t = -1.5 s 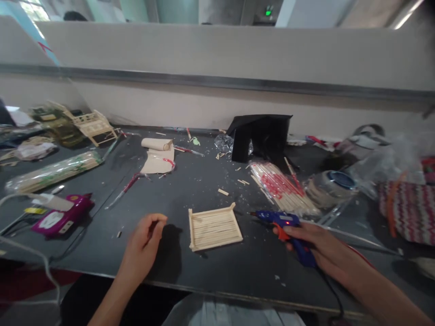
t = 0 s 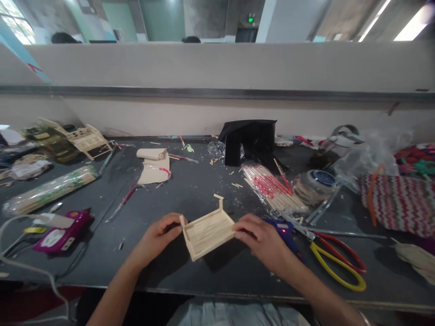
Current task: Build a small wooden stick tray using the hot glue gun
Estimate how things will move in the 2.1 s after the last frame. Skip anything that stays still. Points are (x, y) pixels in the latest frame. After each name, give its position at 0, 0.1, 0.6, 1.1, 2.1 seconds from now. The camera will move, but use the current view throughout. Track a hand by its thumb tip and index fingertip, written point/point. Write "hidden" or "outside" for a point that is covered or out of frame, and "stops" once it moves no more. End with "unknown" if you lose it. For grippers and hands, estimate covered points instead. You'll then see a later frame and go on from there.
small wooden stick tray: (209, 233) (211, 227) (224, 193) (230, 183) (229, 182)
left hand: (182, 227)/(188, 226) (180, 226)/(187, 218) (213, 187)/(226, 182) (232, 187)/(231, 180) (231, 184)/(231, 178)
right hand: (238, 231)/(233, 236) (241, 223)/(238, 226) (250, 182)/(247, 183) (253, 195)/(247, 183) (243, 189)/(242, 189)

